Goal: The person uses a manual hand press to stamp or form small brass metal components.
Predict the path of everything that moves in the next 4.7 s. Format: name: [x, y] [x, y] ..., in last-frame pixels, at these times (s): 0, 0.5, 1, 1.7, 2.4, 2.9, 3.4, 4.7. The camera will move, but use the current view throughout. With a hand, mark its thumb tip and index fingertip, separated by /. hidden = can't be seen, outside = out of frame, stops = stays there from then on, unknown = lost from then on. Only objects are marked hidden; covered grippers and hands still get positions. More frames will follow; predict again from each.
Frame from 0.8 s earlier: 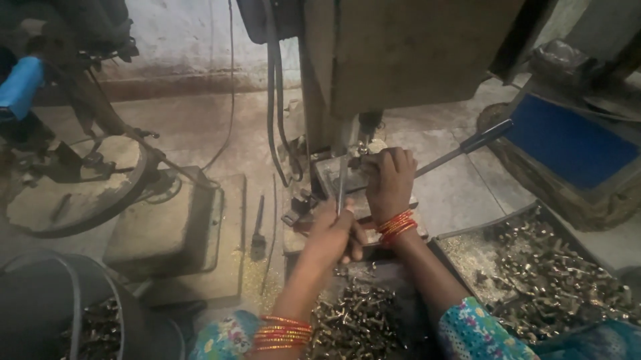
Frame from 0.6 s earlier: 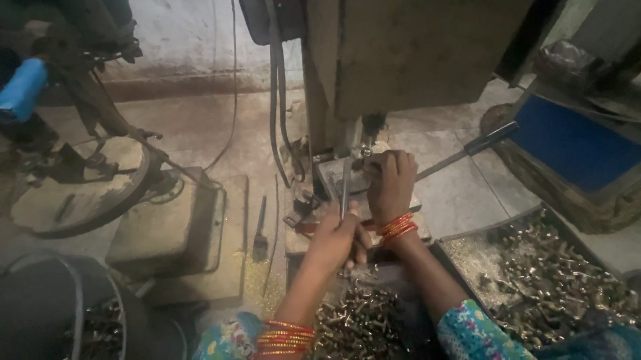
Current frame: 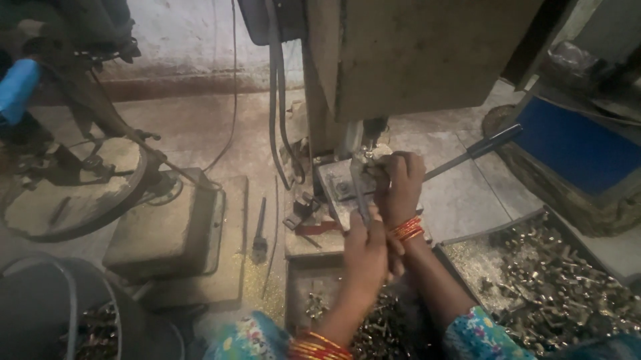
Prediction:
steel clamp handle: [361, 196] [362, 196] [351, 193] [355, 195] [326, 193] [321, 193] [333, 198] [356, 187]
long press lever with dark blue grip: [471, 153] [469, 152] [460, 168] [469, 160] [470, 164] [470, 164] [470, 164] [460, 165]
small brass component: hidden hidden hidden hidden hidden [455, 199] [364, 169] [366, 150]
left hand: [375, 217]/[380, 217] [378, 211]/[384, 219] [366, 216]/[373, 221] [369, 213]/[373, 225] [327, 212]/[334, 208] [320, 214]/[326, 213] [335, 226]/[341, 228] [370, 205]/[375, 207]
right hand: [376, 168]/[383, 161] [497, 88]/[495, 100] [494, 145]/[478, 140] [504, 133]/[501, 126] [480, 288]/[487, 283] [454, 209]/[459, 205] [367, 182]/[377, 172] [490, 141]/[490, 133]

